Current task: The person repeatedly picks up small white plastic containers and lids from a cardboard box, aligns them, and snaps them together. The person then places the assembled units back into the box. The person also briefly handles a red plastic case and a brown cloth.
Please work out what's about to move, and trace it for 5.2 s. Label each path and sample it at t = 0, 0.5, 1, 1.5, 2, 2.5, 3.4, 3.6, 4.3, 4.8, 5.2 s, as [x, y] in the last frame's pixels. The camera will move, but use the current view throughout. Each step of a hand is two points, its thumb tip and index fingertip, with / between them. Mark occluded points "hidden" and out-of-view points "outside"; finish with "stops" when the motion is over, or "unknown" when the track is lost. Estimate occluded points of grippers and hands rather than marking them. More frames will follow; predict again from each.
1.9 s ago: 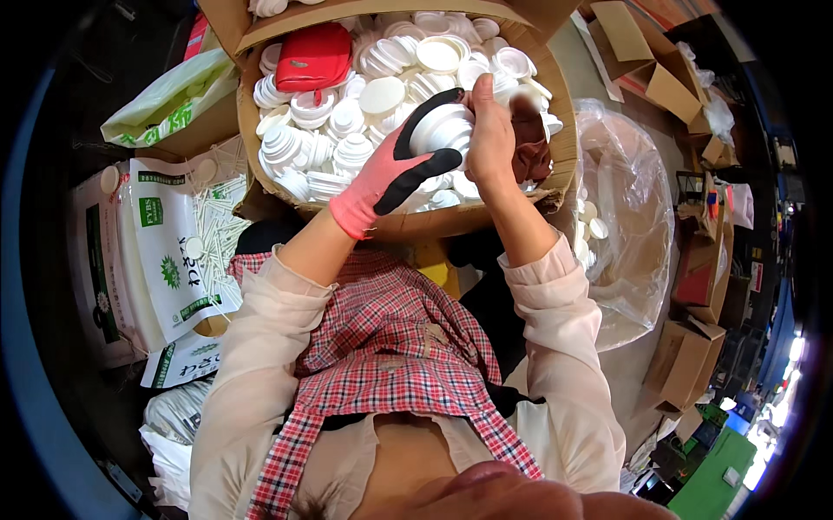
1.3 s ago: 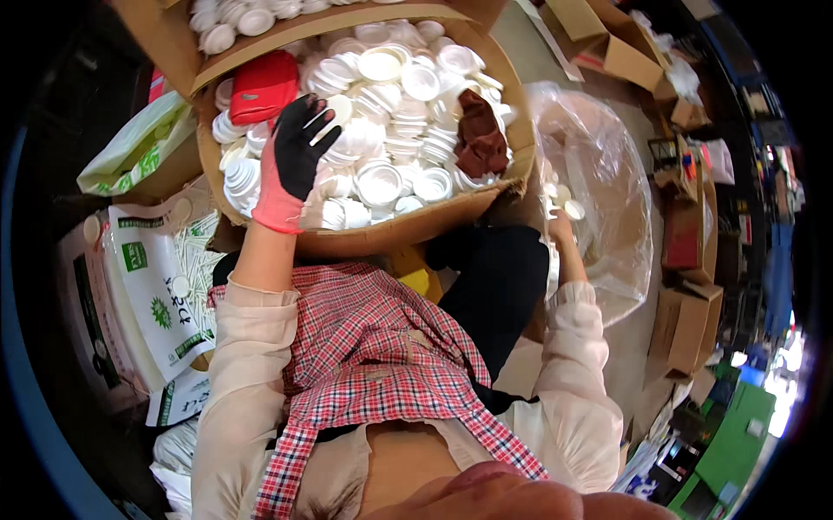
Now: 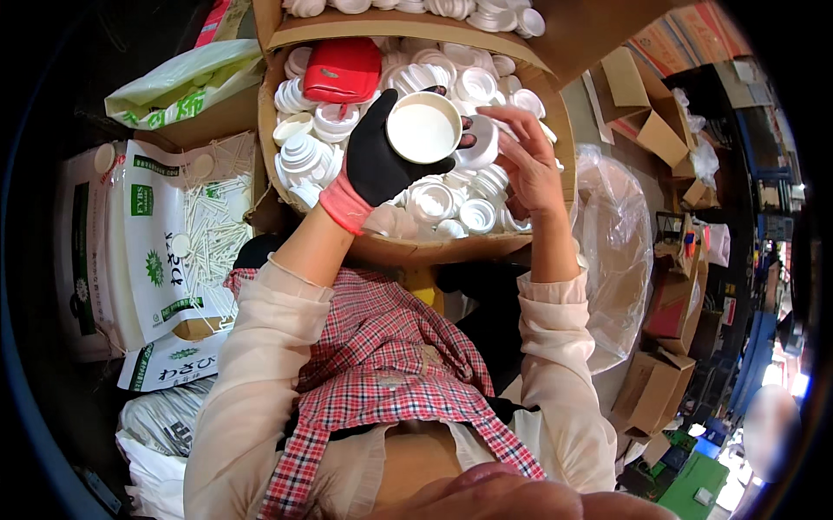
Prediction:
cream round cap: [424, 127] [432, 137] [434, 139] [427, 141] [432, 140] [451, 160] hidden hidden hidden hidden hidden
white ribbed plastic spout: [476, 142] [488, 154] [502, 151] [459, 151] [459, 148] [476, 165] hidden hidden hidden hidden hidden
cream round cap: [404, 118] [404, 118] [404, 118] [404, 118] [404, 118] [404, 118] [404, 118] [404, 118] [373, 95] [384, 103] [422, 137]
white ribbed plastic spout: hidden hidden hidden hidden hidden hidden hidden hidden [371, 167] [487, 126] [471, 158]
left hand: [450, 156]/[450, 107] [466, 176]/[452, 122] [466, 172]/[463, 119] [445, 155]/[446, 118] [464, 161]/[460, 112] [484, 186]/[476, 134] [363, 98]/[378, 82] [374, 95]/[378, 78] [347, 97]/[377, 82] [338, 78]/[400, 71] [455, 159]/[454, 113]
right hand: [501, 143]/[492, 122] [487, 175]/[486, 125] [486, 181]/[505, 128] [450, 180]/[477, 127] [454, 180]/[480, 125] [513, 118]/[470, 137] [551, 181]/[553, 170] [441, 132]/[426, 116] [364, 175]/[371, 145] [507, 153]/[508, 103] [468, 190]/[491, 134]

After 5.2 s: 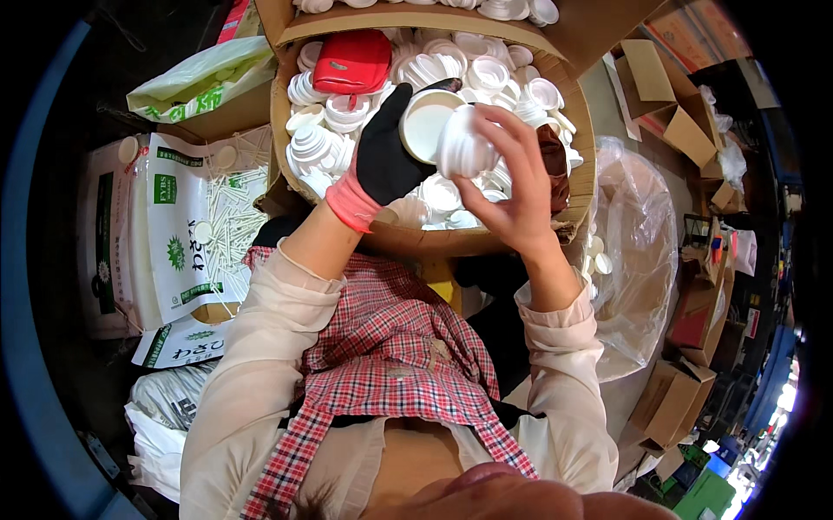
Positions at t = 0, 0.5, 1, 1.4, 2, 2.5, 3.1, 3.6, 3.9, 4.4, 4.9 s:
cream round cap: [431, 126] [430, 134] [430, 127] [455, 149] [590, 167] hidden hidden hidden hidden hidden hidden
white ribbed plastic spout: [466, 142] [452, 138] [448, 143] [472, 151] [600, 172] hidden hidden hidden hidden hidden hidden
cream round cap: [305, 120] [305, 120] [305, 120] [305, 120] hidden hidden [299, 124] [301, 93] [327, 88] [390, 90] [406, 127]
white ribbed plastic spout: hidden hidden hidden hidden hidden hidden hidden hidden hidden [432, 162] [511, 130]
left hand: [454, 145]/[452, 98] [459, 158]/[455, 100] [459, 152]/[459, 98] [470, 185]/[479, 119] [373, 92]/[392, 70] [270, 63]/[273, 52] [238, 78]/[243, 67] [263, 84]/[306, 71] [300, 67]/[354, 59] [359, 89]/[396, 73] [367, 78]/[434, 92]
right hand: [466, 175]/[483, 115] [461, 175]/[448, 129] [459, 173]/[449, 124] [519, 107]/[475, 133] [585, 177]/[604, 165] [533, 186]/[538, 165] [313, 134]/[316, 122] [355, 104]/[339, 87] [461, 120]/[445, 105] [444, 173]/[433, 121] [547, 124]/[514, 89]

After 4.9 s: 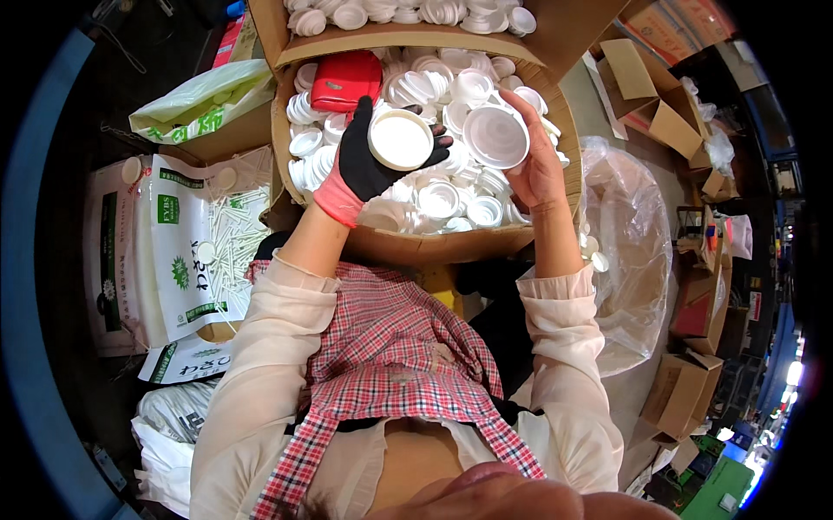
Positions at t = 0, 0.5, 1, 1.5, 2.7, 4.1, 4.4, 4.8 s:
white ribbed plastic spout: [496, 135] [460, 132] [429, 141] [432, 142] [567, 273] hidden hidden hidden
left hand: [361, 97]/[423, 106] [366, 106]/[416, 101] [433, 151]/[421, 104] [425, 148]/[425, 103] [408, 133]/[423, 124] [291, 219]/[277, 198] [230, 197]/[226, 185] [270, 215]/[257, 206]
right hand: [528, 126]/[496, 98] [454, 166]/[471, 103] [427, 173]/[441, 119] [428, 175]/[439, 122] [556, 276]/[569, 265] [422, 206]/[424, 203] [424, 198]/[425, 197] [421, 214]/[416, 199]

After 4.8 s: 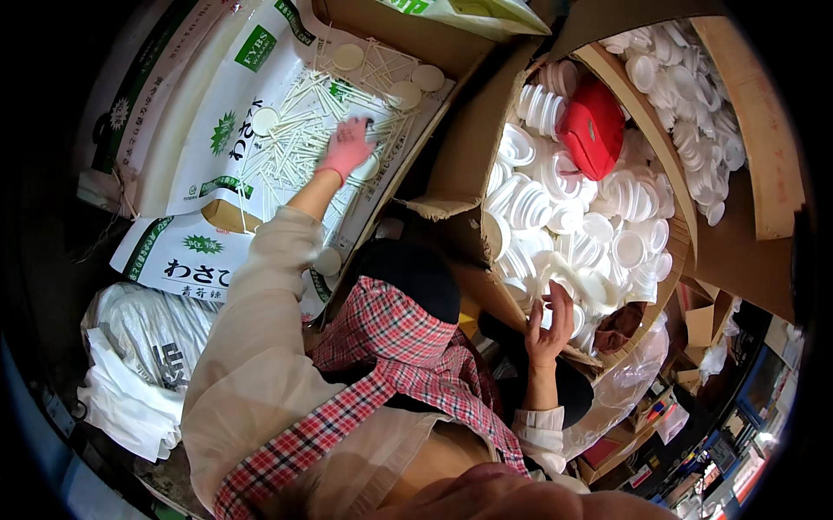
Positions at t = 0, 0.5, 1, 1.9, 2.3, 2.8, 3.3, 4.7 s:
cream round cap: [404, 95] [404, 95] [419, 118] hidden hidden hidden hidden hidden
cream round cap: [348, 56] [348, 56] [348, 56] [348, 56] [348, 56] [348, 56] [370, 62] hidden
cream round cap: [265, 121] [265, 121] [265, 121] [265, 121] [265, 121] [265, 121] [265, 121] [272, 140]
left hand: [376, 139]/[369, 118] [411, 104]/[406, 90] [408, 118]/[403, 114] [432, 78]/[422, 54] [427, 102]/[422, 76] [439, 84]/[423, 67] [368, 67]/[349, 64] [269, 137]/[264, 125]
right hand: [542, 305]/[550, 291] [543, 307]/[545, 298] [543, 305]/[544, 300] [541, 309]/[540, 308] [539, 312]/[537, 314] [539, 312]/[537, 315] [540, 311]/[539, 316] [546, 311]/[543, 311]

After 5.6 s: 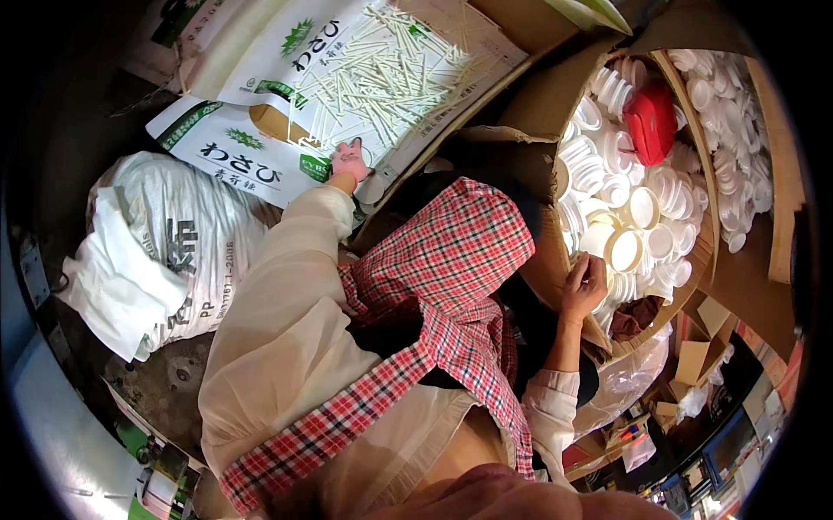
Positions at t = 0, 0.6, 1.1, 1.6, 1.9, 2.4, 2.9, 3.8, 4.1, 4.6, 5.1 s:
brown cloth: [634, 317] [634, 317] [626, 305] [651, 295] [651, 303] [635, 329] [653, 307] [638, 316] [640, 319] [655, 310] [639, 318]
cream round cap: [371, 190] [471, 180] [667, 187] [677, 280] [666, 291] hidden hidden hidden hidden hidden hidden
cream round cap: hidden hidden hidden hidden hidden [619, 236] [640, 251] [649, 261] [635, 272] hidden hidden
cream round cap: hidden hidden hidden hidden hidden hidden hidden hidden hidden [638, 231] [665, 275]
left hand: [370, 172]/[353, 140] [362, 177]/[361, 161] [643, 156]/[653, 132] [688, 248]/[691, 250] [666, 258]/[664, 280] [646, 235]/[662, 213] [647, 256]/[648, 248] [637, 301]/[652, 281] [656, 241]/[672, 224] [645, 226]/[653, 212] [664, 274]/[664, 284]
right hand: [586, 255]/[582, 263] [592, 263]/[598, 260] [626, 311]/[633, 305] [633, 291]/[655, 290] [637, 299]/[661, 297] [647, 331]/[656, 326] [647, 301]/[663, 297] [644, 296]/[663, 293] [655, 320]/[668, 317] [647, 302]/[668, 299] [646, 295]/[667, 293]

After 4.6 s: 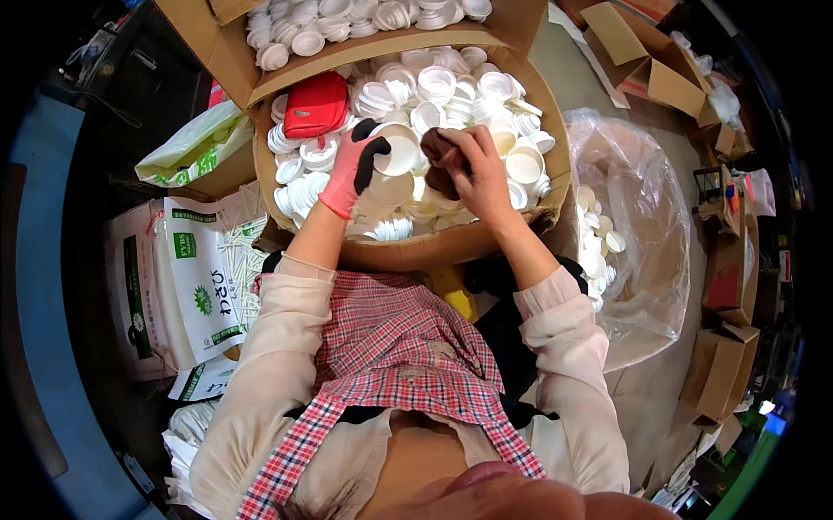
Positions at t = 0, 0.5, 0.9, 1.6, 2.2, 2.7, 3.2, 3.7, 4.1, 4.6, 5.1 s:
brown cloth: [441, 159] [402, 194] [444, 191] [405, 170] [411, 196] [448, 194] [388, 180] [398, 180] [414, 201] [433, 192] [371, 193]
cream round cap: [396, 149] [411, 137] [407, 116] hidden hidden hidden hidden hidden hidden hidden hidden
cream round cap: hidden hidden [393, 184] [386, 155] [392, 159] hidden hidden hidden hidden hidden hidden
cream round cap: hidden hidden hidden hidden hidden [379, 193] [401, 140] [392, 180] [396, 135] [409, 121] [409, 121]
cream round cap: hidden hidden hidden hidden hidden hidden hidden hidden hidden [372, 192] [382, 160]
left hand: [386, 143]/[383, 127] [401, 142]/[431, 137] [403, 121]/[397, 96] [370, 137]/[402, 130] [408, 153]/[408, 130] [371, 191]/[370, 166] [377, 135]/[412, 132] [408, 167]/[402, 146] [392, 136]/[382, 114] [369, 178]/[363, 159] [356, 134]/[398, 144]
right hand: [454, 160]/[444, 135] [417, 170]/[400, 149] [462, 153]/[461, 144] [418, 185]/[407, 165] [435, 155]/[432, 144] [457, 171]/[452, 155] [405, 185]/[402, 158] [413, 167]/[405, 148] [421, 171]/[427, 163] [443, 182]/[438, 165] [397, 201]/[369, 190]

